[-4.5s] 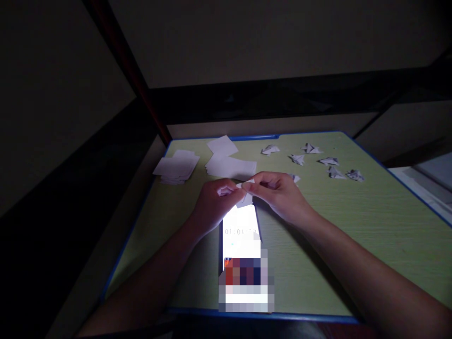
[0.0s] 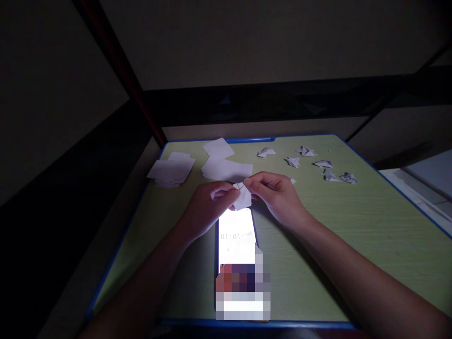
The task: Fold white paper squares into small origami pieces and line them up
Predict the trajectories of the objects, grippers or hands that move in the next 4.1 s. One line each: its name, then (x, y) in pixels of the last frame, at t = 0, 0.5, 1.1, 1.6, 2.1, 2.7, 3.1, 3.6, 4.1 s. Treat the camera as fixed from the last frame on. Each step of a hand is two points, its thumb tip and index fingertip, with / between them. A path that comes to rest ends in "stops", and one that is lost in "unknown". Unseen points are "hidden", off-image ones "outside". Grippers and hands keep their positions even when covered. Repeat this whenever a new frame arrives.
folded white origami paper: (242, 196) (241, 200) (242, 197) (244, 193) (242, 189) (243, 190) (243, 188) (238, 183) (239, 184)
left hand: (240, 194)/(240, 202) (238, 198)/(235, 208) (238, 196)/(236, 205) (237, 195)/(235, 207) (237, 193)/(235, 195) (235, 194)/(232, 201) (228, 185)/(232, 196) (232, 188)/(230, 194) (232, 184)/(232, 185)
right hand: (245, 181)/(246, 191) (243, 187)/(244, 194) (242, 188)/(244, 192) (244, 185)/(243, 185) (243, 186)/(245, 191) (242, 186)/(245, 191) (243, 183)/(248, 192) (245, 181)/(241, 188) (238, 192)/(247, 197)

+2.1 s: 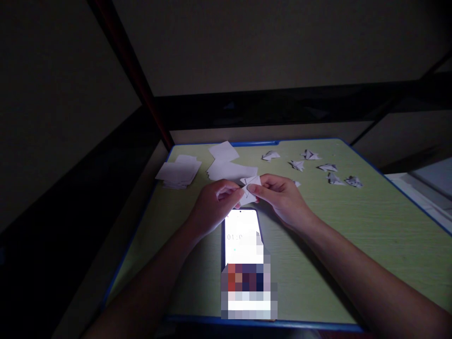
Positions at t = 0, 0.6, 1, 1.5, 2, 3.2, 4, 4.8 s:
left hand: (244, 194)/(241, 196) (242, 195)/(239, 202) (235, 186)/(238, 197) (238, 189)/(236, 195) (238, 186)/(239, 186) (239, 188)/(238, 189) (243, 190)/(235, 201) (237, 184)/(232, 194)
right hand: (249, 187)/(251, 192) (248, 187)/(251, 193) (250, 185)/(254, 193) (252, 183)/(247, 190) (244, 193)/(253, 199) (247, 191)/(251, 193) (244, 193)/(248, 197) (243, 195)/(250, 202)

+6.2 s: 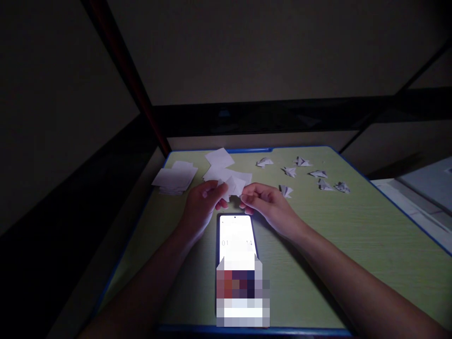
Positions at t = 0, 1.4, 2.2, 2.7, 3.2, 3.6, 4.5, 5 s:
folded white origami paper: (234, 186) (241, 192) (239, 193) (240, 196) (238, 196) (236, 195) (237, 192) (240, 199)
left hand: (229, 187)/(226, 195) (238, 199)/(234, 203) (240, 199)/(240, 203) (240, 202)/(240, 205) (236, 197)/(234, 199) (235, 197)/(227, 206) (236, 197)/(235, 203) (237, 204)/(237, 205)

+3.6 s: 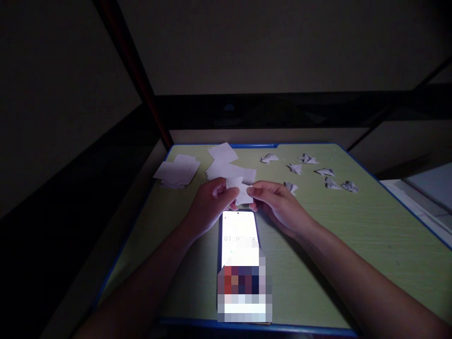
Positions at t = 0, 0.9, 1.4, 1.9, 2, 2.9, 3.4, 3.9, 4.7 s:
folded white origami paper: (240, 191) (241, 188) (245, 195) (247, 199) (248, 200) (249, 192) (247, 194) (241, 196) (239, 194)
left hand: (239, 193)/(231, 202) (240, 193)/(239, 199) (241, 200)/(241, 202) (247, 206)/(242, 212) (248, 207)/(240, 215) (246, 201)/(241, 199) (237, 186)/(240, 195) (240, 193)/(236, 202) (234, 194)/(238, 185)
right hand: (248, 191)/(248, 200) (246, 195)/(247, 199) (246, 193)/(246, 192) (250, 189)/(251, 191) (252, 189)/(253, 192) (258, 183)/(260, 187) (256, 184)/(258, 188) (249, 188)/(252, 194) (244, 195)/(246, 190)

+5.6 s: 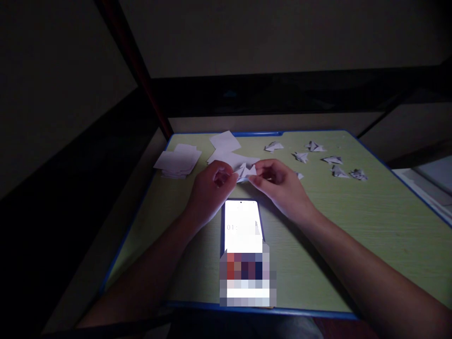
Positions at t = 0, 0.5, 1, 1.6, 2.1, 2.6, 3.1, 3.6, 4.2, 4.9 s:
folded white origami paper: (245, 172) (247, 188) (248, 187) (247, 182) stops
left hand: (236, 179)/(233, 179) (244, 182)/(241, 178) (245, 189)/(245, 190) (244, 187)/(243, 186) (241, 187)/(239, 194) (240, 187)/(239, 193) (243, 189)/(240, 197) (244, 188)/(245, 187) (244, 186)/(242, 189) (245, 183)/(240, 183)
right hand: (250, 180)/(254, 171) (249, 184)/(249, 184) (249, 183)/(253, 182) (252, 180)/(256, 182) (253, 184)/(253, 186) (252, 182)/(250, 184) (249, 190)/(253, 188) (249, 192)/(251, 193) (246, 193)/(248, 192) (249, 187)/(251, 189)

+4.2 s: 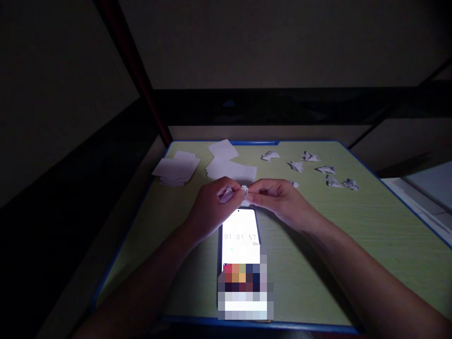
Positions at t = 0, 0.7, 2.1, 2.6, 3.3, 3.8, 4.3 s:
folded white origami paper: (243, 194) (243, 191) (241, 187) stops
right hand: (244, 202)/(246, 200) (246, 195)/(249, 198) (246, 194)/(250, 199) (246, 190)/(252, 200) (247, 191)/(253, 197) stops

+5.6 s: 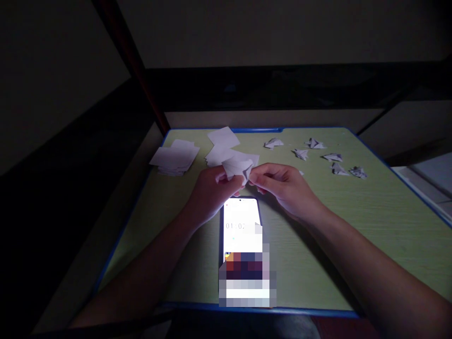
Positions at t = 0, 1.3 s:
left hand: (244, 179)/(245, 183) (238, 174)/(239, 174)

